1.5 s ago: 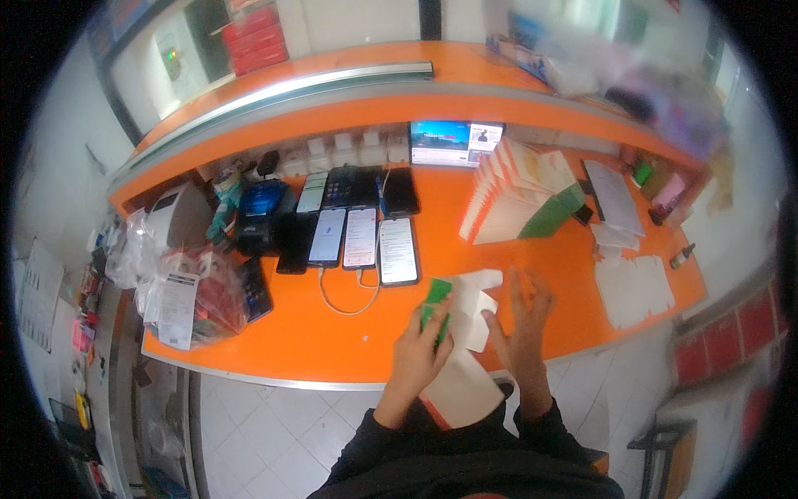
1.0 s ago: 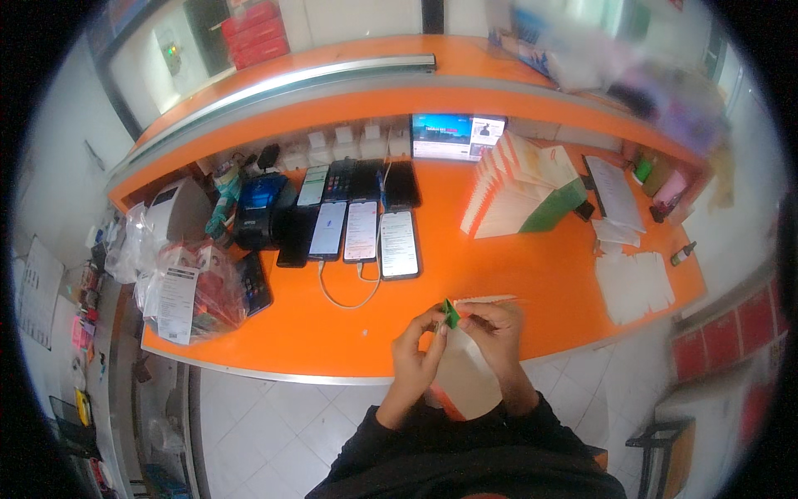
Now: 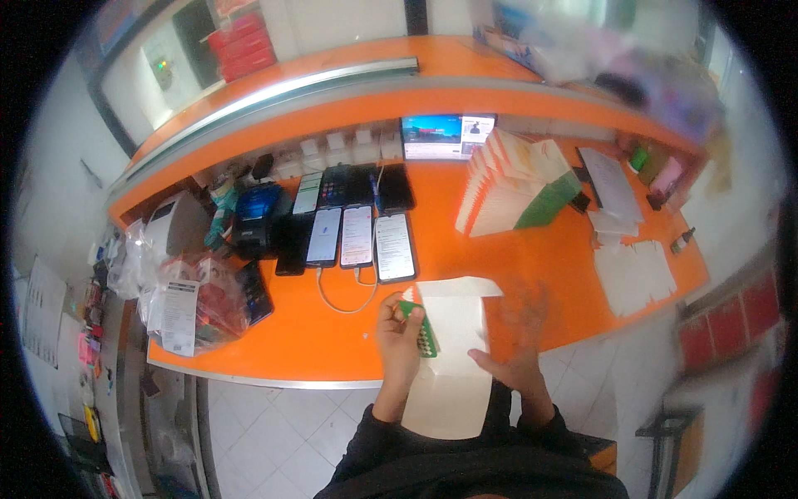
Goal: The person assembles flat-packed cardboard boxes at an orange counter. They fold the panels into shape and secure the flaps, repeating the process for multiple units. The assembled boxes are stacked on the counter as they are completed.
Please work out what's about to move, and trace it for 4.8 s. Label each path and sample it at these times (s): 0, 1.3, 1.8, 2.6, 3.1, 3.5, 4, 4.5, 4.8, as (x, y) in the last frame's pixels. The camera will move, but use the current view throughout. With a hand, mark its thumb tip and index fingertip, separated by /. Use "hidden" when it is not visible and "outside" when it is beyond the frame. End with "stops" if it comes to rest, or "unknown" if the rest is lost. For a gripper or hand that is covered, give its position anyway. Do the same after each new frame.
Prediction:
printed cardboard food box: (450, 353) (508, 323) (556, 295) (578, 256) (529, 151) (499, 160) (503, 182) (506, 178) (539, 152)
left hand: (419, 308)/(406, 295) (486, 307)/(484, 297) (540, 298)/(536, 269) (536, 212)/(545, 201) (486, 146)/(474, 134) (460, 156)/(449, 135) (481, 194)/(474, 172) (482, 188)/(474, 173) (521, 195)/(514, 180)
right hand: (490, 334)/(503, 297) (499, 315)/(501, 301) (551, 291)/(555, 296) (570, 321)/(565, 281) (560, 174)/(545, 139) (514, 175)/(506, 152) (501, 190)/(498, 164) (584, 300)/(591, 275) (601, 288)/(601, 270)

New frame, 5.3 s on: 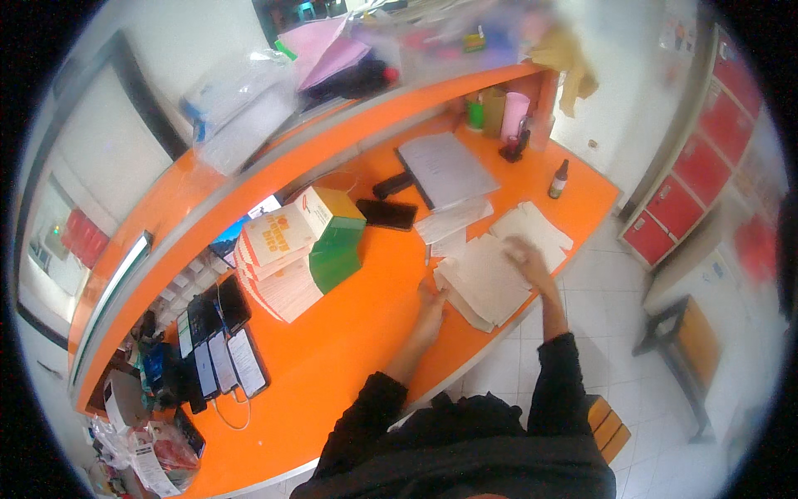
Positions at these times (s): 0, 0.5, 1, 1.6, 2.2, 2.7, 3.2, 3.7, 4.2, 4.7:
bunch of flat cardboard box blanks: (501, 264) (498, 277) (432, 310) (353, 391) (284, 371) (249, 356) (237, 422) (263, 416) (271, 361) (272, 337)
left hand: (446, 289)/(428, 277) (446, 299)/(433, 289) (364, 339)/(370, 334) (318, 387)/(325, 371) (230, 388)/(230, 384) (218, 391)/(216, 381) (205, 402)/(195, 389) (232, 375)/(231, 361) (229, 372)/(228, 367) (246, 381)/(232, 373)
right hand: (507, 256)/(510, 237) (539, 249)/(544, 227) (503, 265)/(503, 243) (355, 390)/(342, 365) (368, 316)/(364, 286) (326, 330)/(331, 296) (307, 423)/(289, 394) (311, 409)/(300, 385) (332, 322)/(337, 289) (347, 302)/(364, 262)

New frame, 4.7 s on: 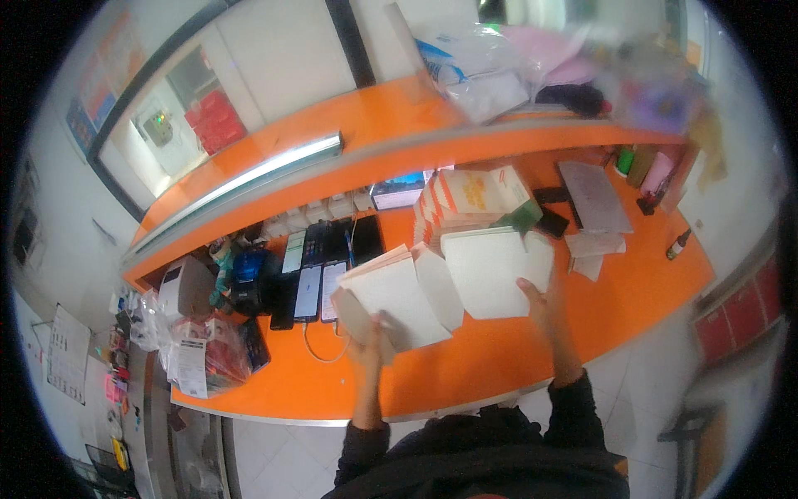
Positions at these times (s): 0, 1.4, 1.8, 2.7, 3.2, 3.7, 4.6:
bunch of flat cardboard box blanks: (443, 284) (349, 302) (377, 244) (388, 249) (331, 271) (323, 307) (538, 306)
left hand: (375, 319)/(354, 307) (409, 316)/(418, 312) (430, 343)/(413, 324) (416, 340)/(385, 316) (326, 302)/(322, 298) (343, 307)/(340, 312) (508, 386)/(498, 376)
right hand: (520, 277)/(540, 249) (423, 368)/(424, 328) (451, 278)/(453, 261) (413, 280)/(424, 258) (410, 336)/(407, 304) (395, 386)/(385, 352) (520, 305)/(523, 298)

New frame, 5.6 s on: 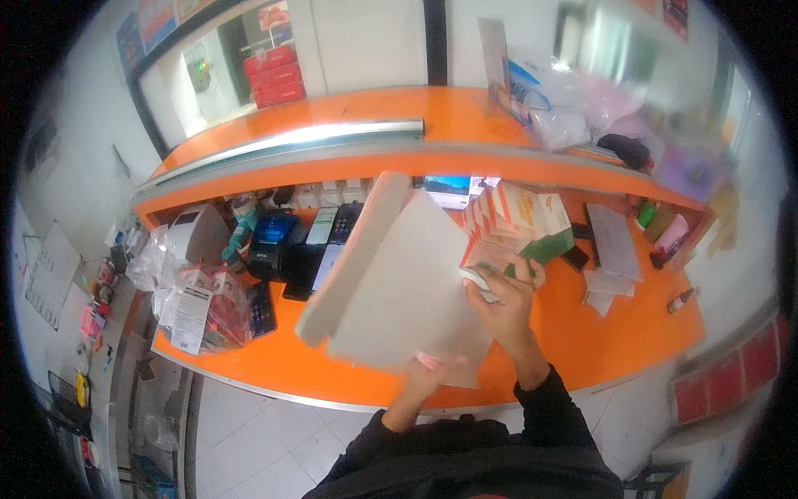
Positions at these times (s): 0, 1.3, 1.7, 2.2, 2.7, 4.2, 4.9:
bunch of flat cardboard box blanks: (405, 289) (390, 291) (375, 312) (362, 277) (342, 322) (293, 301) (373, 323)
left hand: (466, 348)/(464, 342) (330, 330)/(356, 306) (318, 331)/(335, 307) (362, 409)/(383, 352) (427, 436)/(434, 393) (337, 390)/(335, 365) (300, 400)/(317, 348)
right hand: (471, 283)/(476, 268) (498, 322)/(491, 309) (479, 328)/(466, 320) (477, 307)/(480, 291) (463, 309)/(460, 296) (398, 328)/(394, 312) (412, 278)/(404, 256)

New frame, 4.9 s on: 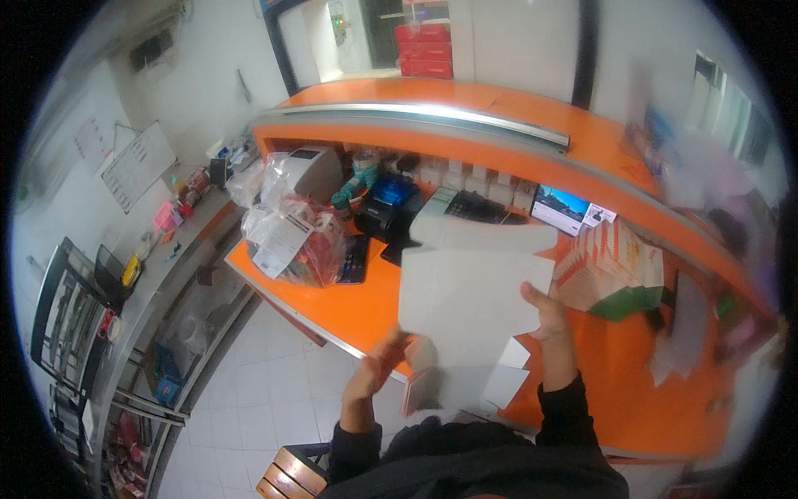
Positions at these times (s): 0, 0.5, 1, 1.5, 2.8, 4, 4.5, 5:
bunch of flat cardboard box blanks: (471, 312) (449, 318) (339, 365) (367, 336) (569, 363) (571, 375) (520, 357) (520, 382)
left hand: (377, 357)/(408, 315) (399, 308)/(398, 288) (281, 377)/(292, 355) (354, 382)/(319, 347) (541, 305)/(530, 308) (417, 274)/(408, 258) (424, 357)/(483, 316) (419, 268)/(427, 253)
right hand: (520, 284)/(517, 262) (485, 335)/(487, 302) (378, 387)/(362, 360) (407, 303)/(421, 263) (590, 386)/(608, 354) (608, 393)/(648, 384) (583, 379)/(612, 353) (569, 379)/(591, 360)

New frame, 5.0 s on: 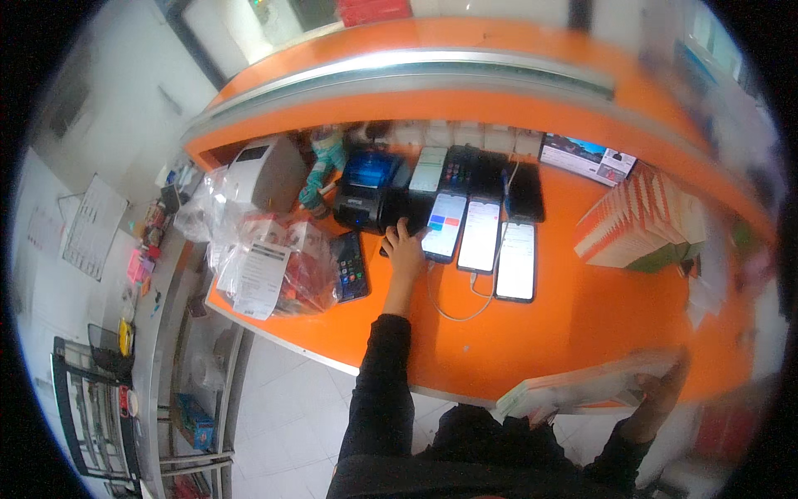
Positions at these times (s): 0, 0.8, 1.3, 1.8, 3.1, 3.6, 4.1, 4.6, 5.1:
bunch of flat cardboard box blanks: (586, 387) (547, 364) (517, 382) (516, 403) (493, 426) (489, 437) (498, 435) (512, 373) (483, 371)
left hand: (423, 251)/(427, 232) (471, 438)/(499, 401) (454, 397)/(443, 394) (464, 382)/(456, 360) (457, 396)/(459, 393) (461, 411)/(461, 395) (469, 415)/(469, 388) (445, 367)/(445, 354) (391, 361)/(392, 359)
right hand: (640, 379)/(656, 347) (588, 336)/(582, 287) (509, 347)/(480, 319) (489, 381)/(461, 366) (493, 403)/(485, 390) (493, 409)/(487, 397) (490, 407)/(490, 390) (610, 369)/(619, 355) (573, 377)/(578, 353)

